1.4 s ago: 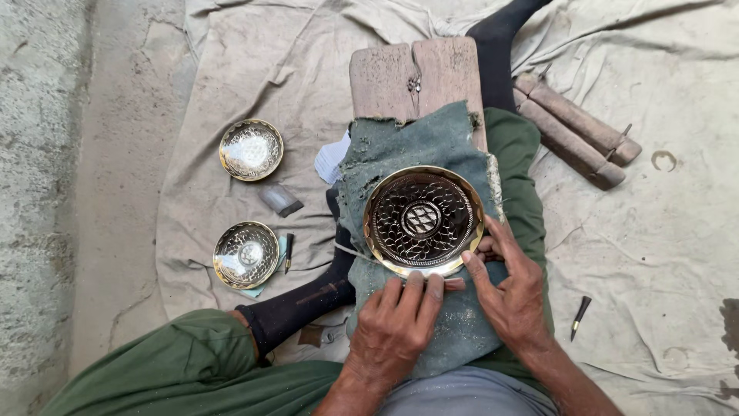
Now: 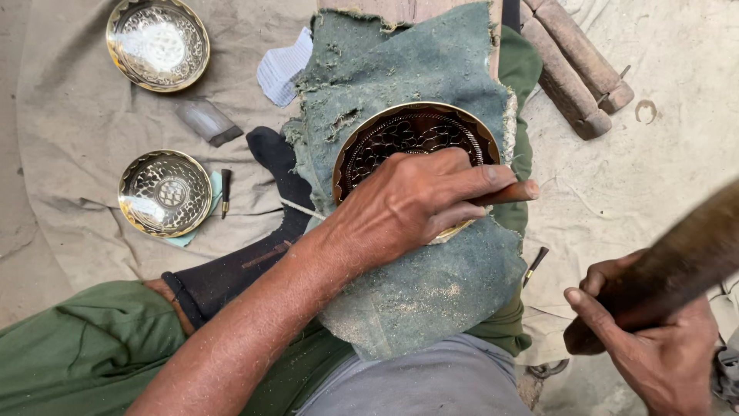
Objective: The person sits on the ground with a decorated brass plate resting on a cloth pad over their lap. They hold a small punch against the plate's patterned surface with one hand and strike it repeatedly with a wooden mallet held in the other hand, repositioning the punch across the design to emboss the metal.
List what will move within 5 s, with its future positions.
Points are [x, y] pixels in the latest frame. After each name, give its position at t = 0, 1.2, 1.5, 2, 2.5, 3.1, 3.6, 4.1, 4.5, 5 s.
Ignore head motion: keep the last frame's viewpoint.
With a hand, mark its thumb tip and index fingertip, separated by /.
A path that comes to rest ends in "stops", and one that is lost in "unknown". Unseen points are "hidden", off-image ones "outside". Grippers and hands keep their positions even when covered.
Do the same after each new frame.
small brown punch: [499, 194] [507, 200] [512, 217] [503, 237] [495, 204] [498, 206] [451, 187] [497, 213] [497, 244] [439, 241]
dark wooden mallet: [670, 268] [625, 236] [666, 280] [568, 291] [630, 298] [603, 247] [577, 173] [579, 252] [553, 278] [620, 251]
left hand: [479, 219]/[515, 169] [480, 213]/[526, 185] [487, 205]/[524, 200] [512, 249]/[477, 229] [495, 202]/[498, 193] [464, 199]/[506, 194] [446, 212]/[440, 169] [466, 218]/[508, 198] [492, 242]/[500, 233] [416, 253]/[440, 224]
right hand: [574, 295]/[597, 277] [606, 303]/[626, 281] [571, 308]/[591, 299] [530, 323]/[555, 313] [569, 320]/[598, 297] [591, 290]/[607, 250] [618, 222]/[619, 180] [577, 297]/[599, 275] [534, 298]/[553, 300] [525, 265]/[540, 264]

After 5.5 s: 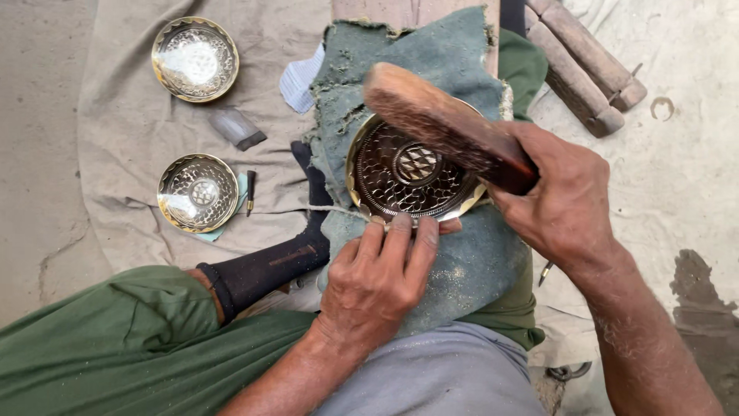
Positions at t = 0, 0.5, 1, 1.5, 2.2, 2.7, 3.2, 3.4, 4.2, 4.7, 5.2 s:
small brown punch: [441, 228] [446, 183] [498, 175] [501, 196] [486, 172] [449, 158] [411, 163] [403, 166] [479, 172] [496, 190] [477, 165]
dark wooden mallet: [453, 129] [596, 134] [637, 219] [662, 248] [677, 189] [578, 128] [512, 126] [509, 90] [679, 225] [613, 255] [683, 268]
left hand: [419, 248]/[423, 214] [443, 209]/[452, 170] [477, 193]/[513, 153] [473, 188]/[518, 187] [460, 179]/[497, 161] [449, 184]/[443, 146] [429, 179]/[409, 151] [428, 178]/[404, 165] [465, 193]/[491, 155] [470, 187]/[508, 175] [456, 186]/[475, 151]
right hand: [486, 169]/[494, 125] [522, 206]/[543, 191] [582, 262]/[600, 249] [592, 259]/[608, 250] [617, 238]/[629, 212] [632, 189]/[635, 154] [607, 131]/[580, 88] [579, 113]/[571, 67] [601, 264]/[654, 202] [558, 295]/[604, 249] [625, 244]/[645, 256]

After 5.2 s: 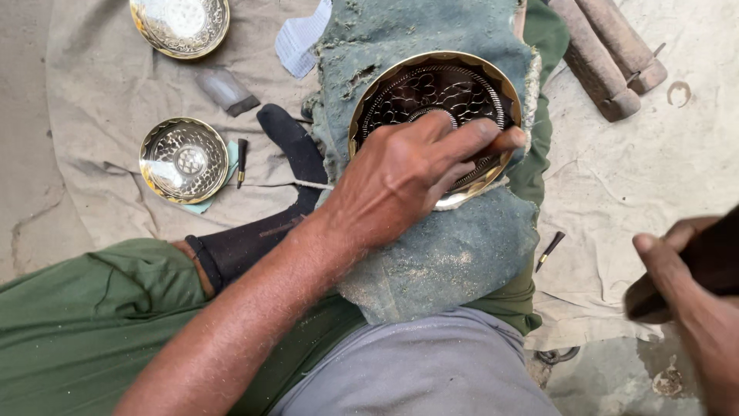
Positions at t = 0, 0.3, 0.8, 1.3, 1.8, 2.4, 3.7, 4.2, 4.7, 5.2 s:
small brown punch: [497, 146] [460, 134] [433, 144] [407, 155] [485, 151] [512, 188] [516, 172] [490, 156] [509, 174] [512, 210]
dark wooden mallet: [695, 263] [651, 102] [512, 136] [541, 128] [634, 216] [642, 281] [618, 276] [646, 239] [631, 224] [652, 271]
left hand: [471, 168]/[496, 130] [455, 161]/[446, 122] [431, 160]/[404, 149] [433, 161]/[410, 148] [475, 172]/[493, 128] [508, 187]/[524, 179] [490, 178]/[532, 160] [477, 184]/[511, 143] [485, 188]/[530, 160] [505, 202]/[513, 194]
right hand: [637, 236]/[654, 249] [619, 195]/[634, 144] [612, 133]/[589, 71] [626, 151]/[624, 65] [544, 275]/[566, 228] [543, 290]/[561, 289] [539, 283]/[555, 277] [548, 288]/[558, 255] [595, 251]/[614, 243] [573, 260]/[590, 257]

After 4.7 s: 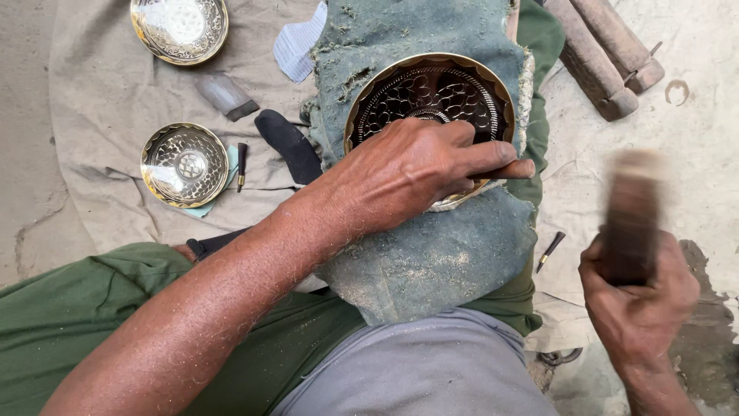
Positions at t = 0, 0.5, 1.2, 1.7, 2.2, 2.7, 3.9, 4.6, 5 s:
large dark patterned brass plate: [430, 131] [430, 131] [430, 131] [430, 131] [430, 131] [430, 131] [430, 131] [430, 131] [421, 144]
small brown punch: [503, 171] [507, 207] [481, 154] [432, 138] [394, 151] [450, 143] [495, 185] [423, 219] [436, 229]
dark wooden mallet: [630, 222] [652, 272] [690, 154] [559, 68] [560, 41] [711, 152] [641, 245] [542, 336] [542, 336]
left hand: [481, 185]/[525, 157] [500, 198]/[509, 191] [462, 171]/[487, 133] [441, 168]/[428, 124] [419, 165]/[392, 136] [452, 173]/[449, 122] [470, 181]/[493, 171] [387, 233]/[409, 206] [399, 257]/[416, 213]
right hand: [595, 249]/[613, 241] [572, 259]/[589, 255] [607, 206]/[624, 190] [630, 128]/[624, 84] [614, 104]/[610, 64] [624, 142]/[658, 105] [565, 264]/[579, 265] [525, 243]/[539, 231] [492, 137]/[506, 100]

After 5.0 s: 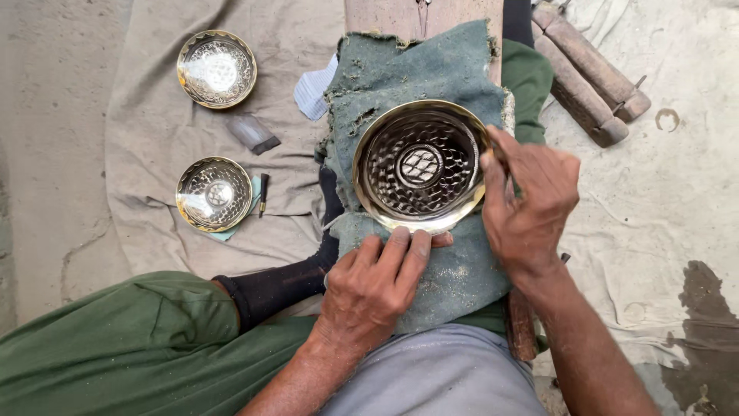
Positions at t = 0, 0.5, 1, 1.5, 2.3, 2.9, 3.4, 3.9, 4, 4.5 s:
small brown punch: [436, 240] [437, 223] [417, 215] [413, 218] [415, 218] [416, 218] [422, 223] [431, 216] [433, 222] [413, 161]
dark wooden mallet: [521, 318] [521, 318] [521, 318] [521, 318] [521, 318] [521, 318] [521, 318] [521, 318] [521, 318] [514, 265]
left hand: [404, 266]/[418, 226] [412, 245]/[421, 212] [383, 234]/[397, 202] [393, 229]/[397, 204] [393, 232]/[397, 204] [392, 234]/[399, 204] [389, 245]/[403, 211] [401, 242]/[411, 207] [398, 242]/[414, 208] [429, 187]/[417, 149]
right hand: [482, 160]/[491, 130] [480, 185]/[496, 160] [479, 171]/[493, 140] [481, 162]/[498, 130] [476, 179]/[499, 143] [450, 195]/[543, 131] [434, 217]/[526, 124] [465, 202]/[481, 175] [468, 208]/[482, 181] [495, 292]/[524, 230]

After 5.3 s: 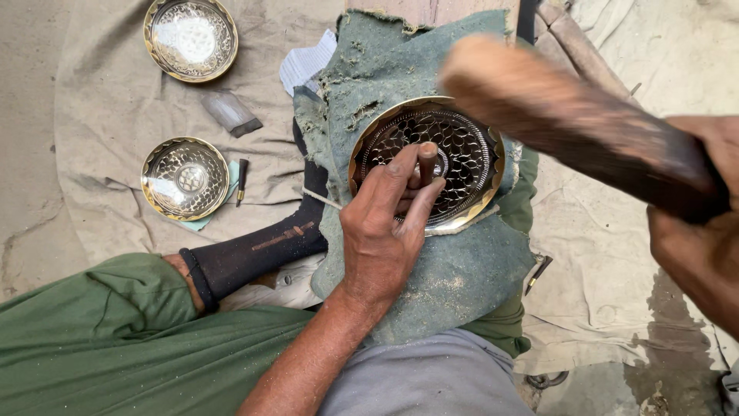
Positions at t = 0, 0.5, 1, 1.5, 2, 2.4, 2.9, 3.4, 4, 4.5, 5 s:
small brown punch: [426, 165] [414, 178] [412, 171] [430, 170] [483, 176] [499, 208] [465, 170] [460, 166] [417, 173] [404, 182] [431, 170]
dark wooden mallet: [589, 129] [511, 64] [510, 124] [549, 148] [585, 187] [588, 259] [616, 260] [642, 176] [513, 139] [504, 148] [534, 154]
left hand: [438, 188]/[423, 144] [435, 189]/[414, 162] [432, 187]/[407, 166] [444, 189]/[425, 152] [462, 201]/[478, 160] [471, 197]/[497, 199] [454, 188]/[474, 153] [446, 191]/[455, 146] [429, 186]/[413, 156] [423, 186]/[403, 169] [438, 194]/[425, 155]
right hand: [629, 193]/[639, 150] [584, 129]/[559, 70] [596, 129]/[579, 82] [617, 151]/[609, 121] [616, 237]/[624, 229] [562, 260]/[579, 265] [551, 258]/[567, 255] [581, 198]/[607, 166] [600, 148]/[577, 116] [580, 154]/[575, 140] [599, 181]/[599, 172]

